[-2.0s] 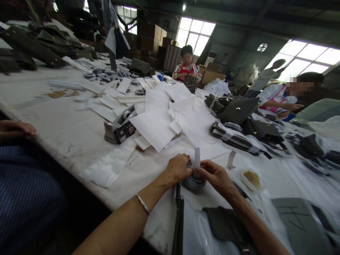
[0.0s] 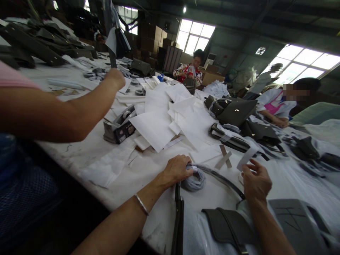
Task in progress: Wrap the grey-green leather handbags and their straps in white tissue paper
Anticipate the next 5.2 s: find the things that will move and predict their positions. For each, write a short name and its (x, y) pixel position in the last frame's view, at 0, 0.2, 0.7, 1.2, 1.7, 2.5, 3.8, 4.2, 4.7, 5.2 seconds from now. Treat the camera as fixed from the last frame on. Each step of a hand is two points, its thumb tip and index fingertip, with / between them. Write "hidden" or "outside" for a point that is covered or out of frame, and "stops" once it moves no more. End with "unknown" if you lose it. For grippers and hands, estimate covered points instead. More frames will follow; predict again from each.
coiled strap wrapped in tissue: (193, 179) (194, 179) (194, 179) (193, 180) (193, 181) (193, 179) (192, 178) (191, 175) (191, 176) (192, 172)
long white paper strip: hidden (254, 154) (218, 152) (199, 161) (203, 162) (200, 170) (197, 182) (199, 180) (193, 160) (200, 165)
left hand: (193, 171)/(191, 166) (192, 171)/(191, 166) (192, 170)/(190, 166) (193, 170)/(192, 165) (192, 170)/(191, 164) (185, 159)/(186, 165) (196, 168)/(193, 170) (194, 161)/(188, 164) (193, 158)/(190, 160) (198, 158)/(197, 162)

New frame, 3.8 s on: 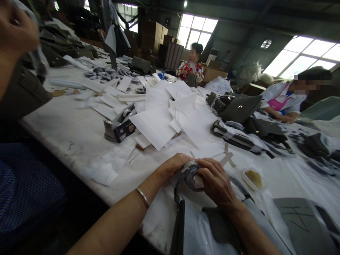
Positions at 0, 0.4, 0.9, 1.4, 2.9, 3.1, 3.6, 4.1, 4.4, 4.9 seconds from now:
long white paper strip: (198, 181) (201, 179) (193, 158) (201, 163) (200, 164) (200, 163) (196, 164) (196, 164) (198, 167) (200, 167)
left hand: (197, 166)/(194, 168) (195, 159)/(189, 162) (194, 156)/(191, 158) (199, 156)/(198, 160) (202, 165)/(197, 167) (202, 165)/(196, 167) (201, 169)/(200, 167) (200, 172)/(201, 166) (200, 176)/(203, 170) (203, 172)/(202, 166)
right hand: (202, 173)/(196, 174) (198, 175)/(194, 175) (202, 168)/(199, 167) (198, 167)/(200, 169) (201, 165)/(203, 167) (201, 164)/(202, 165) (202, 165)/(202, 165) (201, 163)/(203, 166) (201, 165)/(200, 166) (205, 168)/(201, 168)

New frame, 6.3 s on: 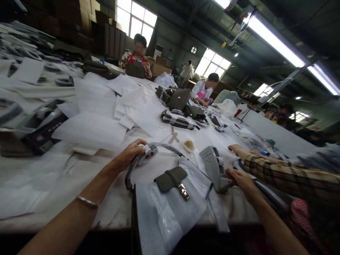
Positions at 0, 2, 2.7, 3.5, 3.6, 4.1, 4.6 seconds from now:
piece of clear tape: hidden hidden hidden hidden hidden (197, 174) (152, 150)

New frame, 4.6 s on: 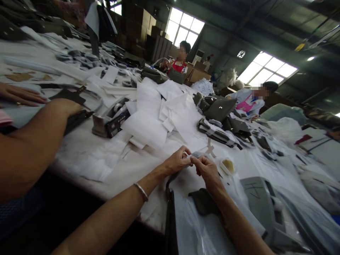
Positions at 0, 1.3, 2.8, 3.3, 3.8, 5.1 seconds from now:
coiled strap wrapped in tissue: (189, 160) (189, 162) (187, 172) (186, 170) (180, 168) (180, 169)
long white paper strip: (189, 157) (189, 159) (193, 167) (192, 166) (182, 158) hidden
piece of clear tape: (191, 159) (189, 164) (193, 168) (192, 167) hidden hidden
left hand: (193, 160)/(191, 156) (190, 151)/(187, 155) (194, 161)/(190, 161) (194, 157)/(190, 158) (176, 146)/(177, 146) (182, 161)/(182, 158)
right hand: (192, 156)/(197, 167) (191, 167)/(190, 166) (197, 166)/(192, 156) (193, 164)/(191, 157) (193, 161)/(194, 150) (208, 254)/(198, 228)

